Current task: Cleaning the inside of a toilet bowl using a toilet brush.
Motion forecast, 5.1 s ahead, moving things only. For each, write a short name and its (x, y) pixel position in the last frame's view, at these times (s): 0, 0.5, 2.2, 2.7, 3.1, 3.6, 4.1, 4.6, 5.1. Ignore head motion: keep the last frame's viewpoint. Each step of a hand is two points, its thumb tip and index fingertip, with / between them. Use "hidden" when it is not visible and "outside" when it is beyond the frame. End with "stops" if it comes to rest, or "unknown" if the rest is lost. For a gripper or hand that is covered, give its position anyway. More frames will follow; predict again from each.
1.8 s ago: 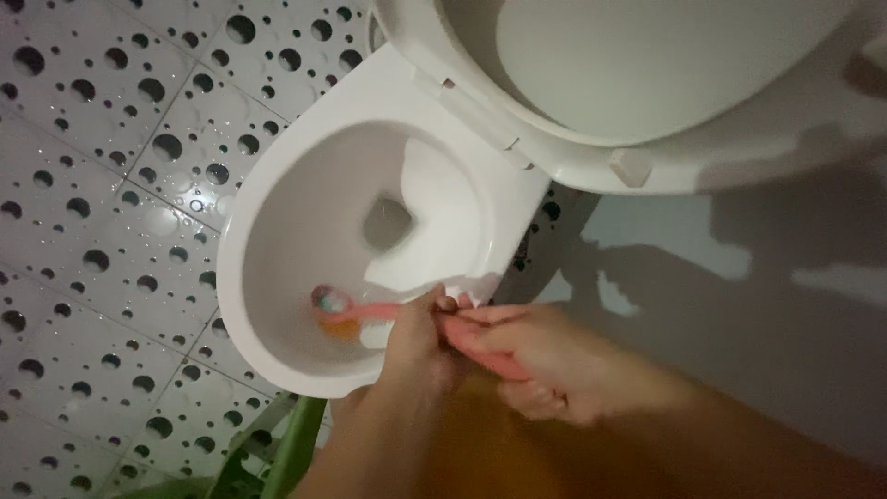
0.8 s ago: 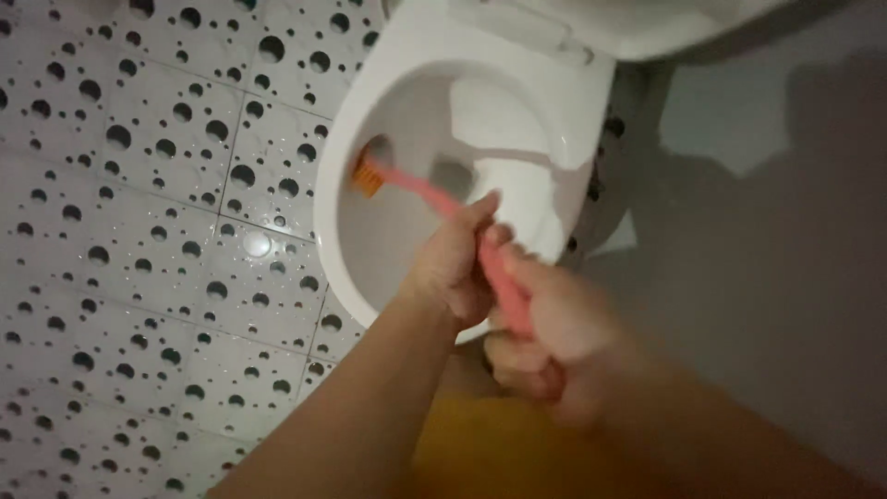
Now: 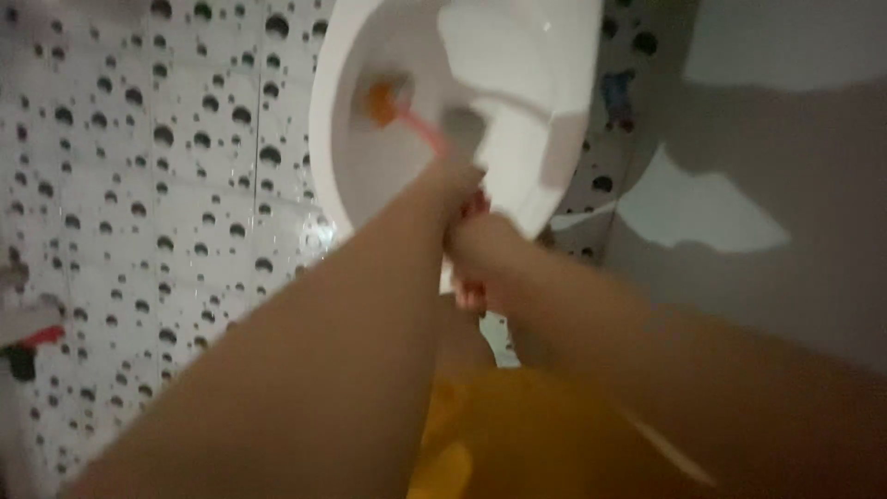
pink toilet brush with orange bristles: (441, 150) (435, 216) (462, 166) (466, 181) (446, 193) (431, 221) (430, 235) (449, 210) (447, 188)
left hand: (487, 194)/(489, 208) (466, 239)/(467, 259) (521, 198)/(527, 208) (512, 209)/(515, 228) (478, 219)/(484, 226) (468, 244)/(474, 249) (464, 255)/(474, 266) (466, 223)/(471, 244) (452, 192)/(462, 198)
right hand: (437, 230)/(447, 251) (426, 349)/(437, 356) unknown

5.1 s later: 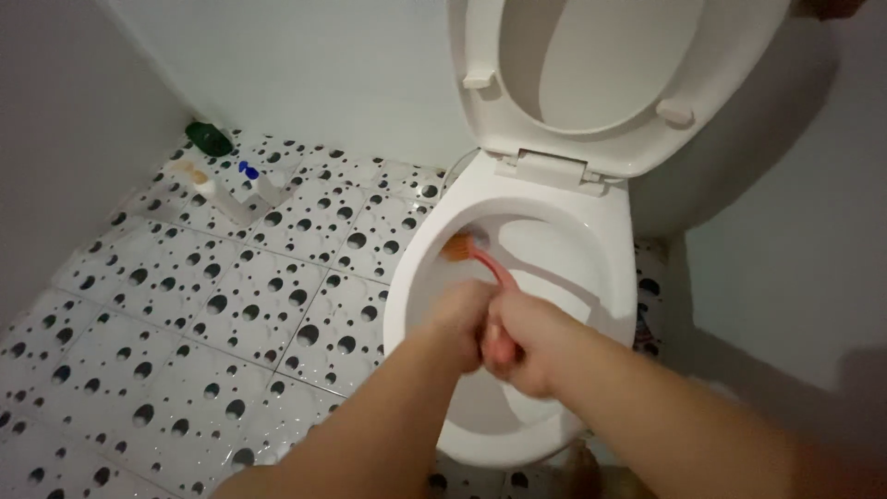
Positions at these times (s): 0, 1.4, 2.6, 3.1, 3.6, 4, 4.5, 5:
pink toilet brush with orange bristles: (503, 280) (511, 286) (532, 258) (529, 262) (531, 271) (558, 260) (550, 263) (568, 272)
left hand: (502, 292)/(510, 298) (521, 299)/(540, 302) (544, 252)/(566, 250) (535, 263)/(559, 259) (527, 252)/(545, 263) (564, 245)/(581, 245) (547, 244)/(569, 247) (544, 258)/(572, 255)
right hand: (487, 326)/(500, 322) (522, 301)/(538, 308) (523, 274)/(526, 265) (517, 278)/(524, 263) (510, 276)/(513, 265) (521, 254)/(531, 252) (519, 271)/(513, 252) (532, 280)/(525, 269)

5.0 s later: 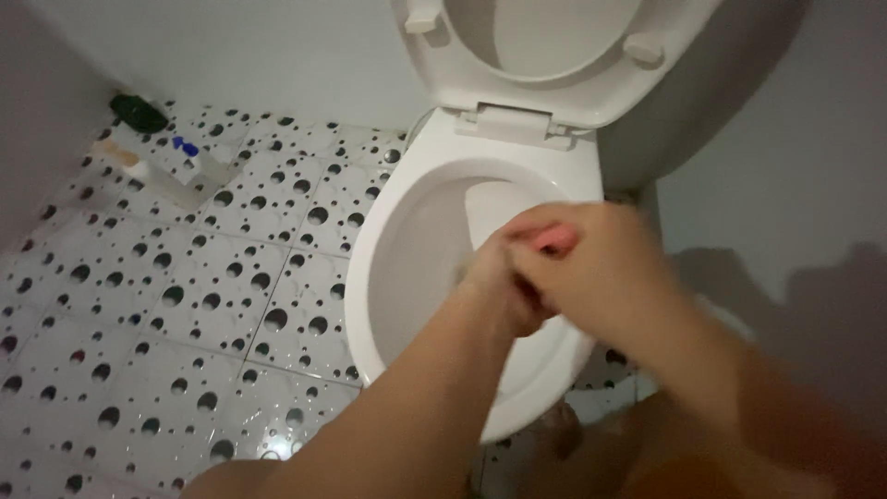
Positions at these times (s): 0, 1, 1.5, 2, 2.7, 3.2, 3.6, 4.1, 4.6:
pink toilet brush with orange bristles: (549, 243) (570, 246) (584, 233) (555, 247) (524, 273) (499, 245) (464, 242) (569, 255) (455, 236)
left hand: (523, 228)/(552, 223) (559, 238)/(581, 232) (563, 249)/(588, 233) (544, 271)/(558, 271) (525, 244)/(547, 242) (492, 227)/(514, 222) (464, 234)/(487, 223) (545, 220)/(566, 232) (461, 222)/(484, 213)
right hand: (510, 254)/(503, 242) (530, 265)/(523, 253) (541, 255)/(531, 259) (522, 257)/(514, 273) (504, 276)/(496, 259) (477, 252)/(484, 249) (465, 273)/(454, 259) (535, 253)/(536, 239) (449, 273)/(431, 261)

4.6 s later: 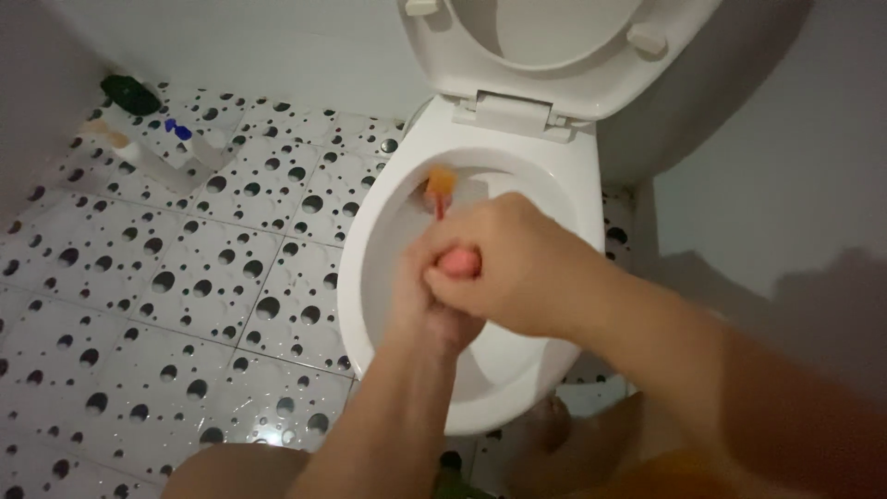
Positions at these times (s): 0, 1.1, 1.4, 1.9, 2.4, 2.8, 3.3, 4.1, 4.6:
pink toilet brush with orange bristles: (448, 233) (433, 250) (479, 221) (574, 258) (447, 237) (518, 216) (474, 196) (442, 204) (500, 194)
left hand: (453, 219)/(477, 210) (450, 251)/(476, 241) (505, 216)/(525, 207) (569, 237)/(597, 260) (462, 236)/(490, 230) (519, 208)/(545, 207) (479, 184)/(514, 181) (463, 200)/(485, 176) (509, 200)/(524, 205)
right hand: (441, 271)/(422, 258) (447, 298)/(442, 292) (490, 270)/(473, 248) (555, 270)/(557, 262) (453, 275)/(459, 269) (502, 242)/(499, 226) (459, 216)/(475, 213) (428, 228)/(457, 239) (474, 210)/(507, 227)

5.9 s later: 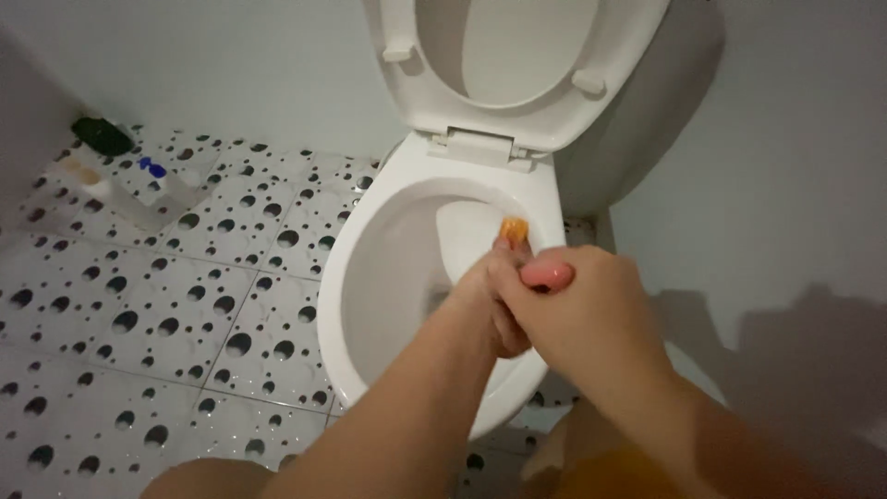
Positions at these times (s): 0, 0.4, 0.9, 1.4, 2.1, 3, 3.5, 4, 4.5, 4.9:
pink toilet brush with orange bristles: (529, 261) (512, 228) (472, 258) (517, 239) (485, 235) (465, 257) (513, 250) (518, 245) (498, 226) (480, 221)
left hand: (525, 246)/(538, 250) (508, 235)/(518, 238) (501, 258)/(515, 256) (535, 243)/(550, 248) (520, 239)/(533, 241) (473, 246)/(485, 268) (506, 240)/(531, 258) (524, 241)/(541, 241) (495, 224)/(519, 220) (472, 218)/(494, 213)
right hand: (491, 261)/(521, 293) (496, 237)/(524, 277) (493, 279)/(502, 275) (520, 249)/(547, 275) (493, 246)/(516, 265) (476, 263)/(490, 295) (534, 259)/(536, 294) (515, 248)/(529, 266) (478, 239)/(508, 258) (460, 233)/(494, 250)

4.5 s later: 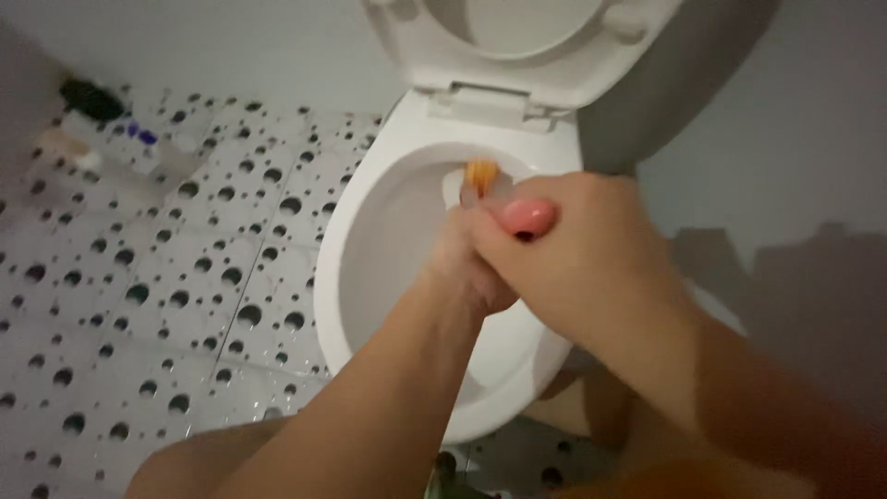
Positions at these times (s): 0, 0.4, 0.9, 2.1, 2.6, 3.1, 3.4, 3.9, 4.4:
pink toilet brush with orange bristles: (502, 205) (482, 199) (487, 192) (504, 204) (520, 189) (549, 169) (551, 160) (511, 183) (466, 200)
left hand: (500, 199)/(528, 194) (474, 193)/(499, 186) (491, 196)/(497, 196) (504, 191)/(530, 192) (515, 190)/(537, 192) (529, 191)/(549, 183) (532, 187)/(555, 182) (502, 184)/(519, 182) (465, 189)/(483, 186)
right hand: (475, 225)/(511, 247) (455, 218)/(496, 237) (464, 190)/(504, 217) (481, 210)/(507, 208) (488, 193)/(518, 201) (504, 178)/(536, 195) (506, 173)/(537, 190) (481, 192)/(506, 206) (455, 214)/(472, 215)

